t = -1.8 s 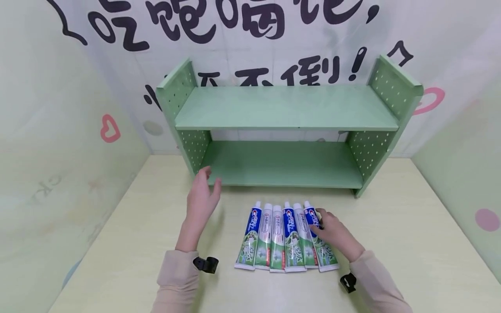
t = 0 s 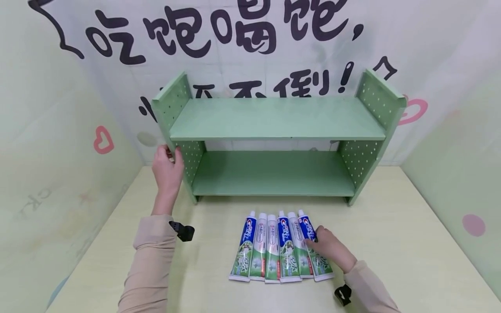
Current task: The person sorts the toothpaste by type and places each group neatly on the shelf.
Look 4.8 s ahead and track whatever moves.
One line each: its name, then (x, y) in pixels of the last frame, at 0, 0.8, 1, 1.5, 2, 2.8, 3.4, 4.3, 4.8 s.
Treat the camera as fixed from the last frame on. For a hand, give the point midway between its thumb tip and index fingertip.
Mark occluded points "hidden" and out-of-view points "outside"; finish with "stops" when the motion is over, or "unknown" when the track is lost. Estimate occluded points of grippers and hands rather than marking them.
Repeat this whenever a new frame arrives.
blue and green Crest toothpaste tube: (315, 249) (316, 240) (319, 236) (328, 222) (341, 206) (360, 180) (362, 154) (351, 124) (340, 116)
right hand: (302, 239) (304, 233) (307, 228) (315, 214) (328, 198) (347, 170) (348, 145) (336, 119) (326, 114)

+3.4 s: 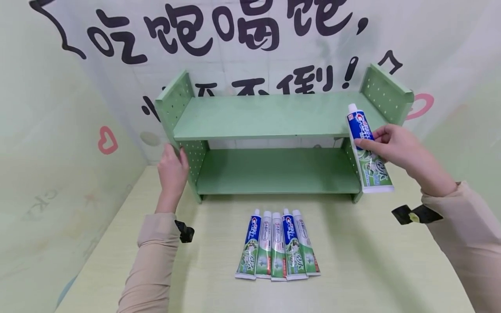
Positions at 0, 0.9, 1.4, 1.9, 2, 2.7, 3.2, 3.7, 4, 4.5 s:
blue and green Crest toothpaste tube: (368, 151) (356, 121) (345, 113) (343, 110) (343, 109) (340, 114) stops
right hand: (353, 143) (341, 116) (331, 111) (329, 109) (329, 108) (328, 111) (328, 112) (329, 112) (331, 110) (332, 108)

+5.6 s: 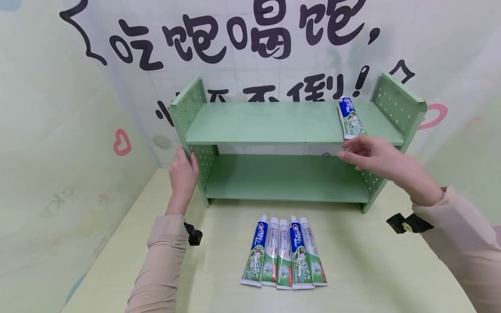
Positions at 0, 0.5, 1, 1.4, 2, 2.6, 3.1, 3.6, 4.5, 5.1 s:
right hand: (331, 153) (318, 181) (312, 194) (306, 207) (301, 223) (300, 236) (298, 239) (300, 240) (301, 242) (305, 238)

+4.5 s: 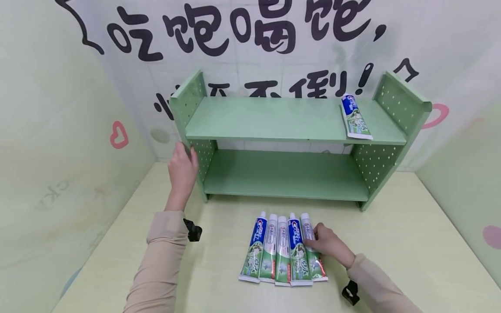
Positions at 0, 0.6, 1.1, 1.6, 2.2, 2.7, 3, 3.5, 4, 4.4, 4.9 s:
white and green toothpaste tube: (313, 249) (316, 245) (315, 237) (318, 227) (325, 216) (329, 208) (333, 201) (335, 193) (336, 183) (335, 179) (335, 177)
right hand: (300, 240) (304, 236) (303, 228) (306, 218) (313, 208) (318, 200) (321, 194) (324, 186) (323, 178) (323, 175) (323, 173)

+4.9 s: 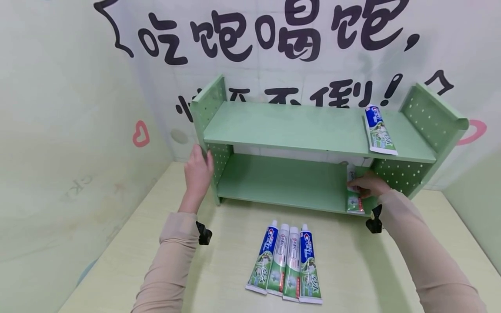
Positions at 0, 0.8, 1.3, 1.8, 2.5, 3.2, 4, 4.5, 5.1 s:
right hand: (341, 184) (341, 181) (340, 180) (337, 184) (322, 197) (307, 221) (299, 241) (296, 246) (297, 245)

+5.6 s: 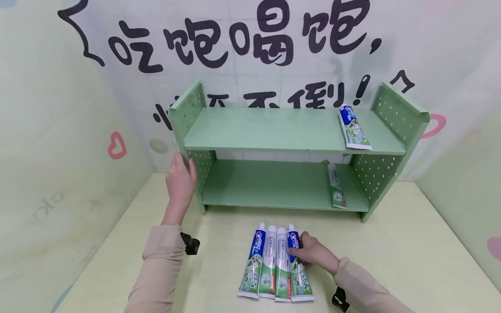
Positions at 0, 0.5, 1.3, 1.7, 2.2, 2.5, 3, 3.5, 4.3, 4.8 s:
blue and green Crest toothpaste tube: (298, 265) (298, 265) (305, 247) (306, 239) (307, 227) (307, 222) (305, 215) (306, 209) (304, 175) (299, 152)
right hand: (285, 248) (286, 247) (292, 229) (291, 222) (293, 208) (293, 202) (290, 193) (290, 186) (291, 153) (287, 137)

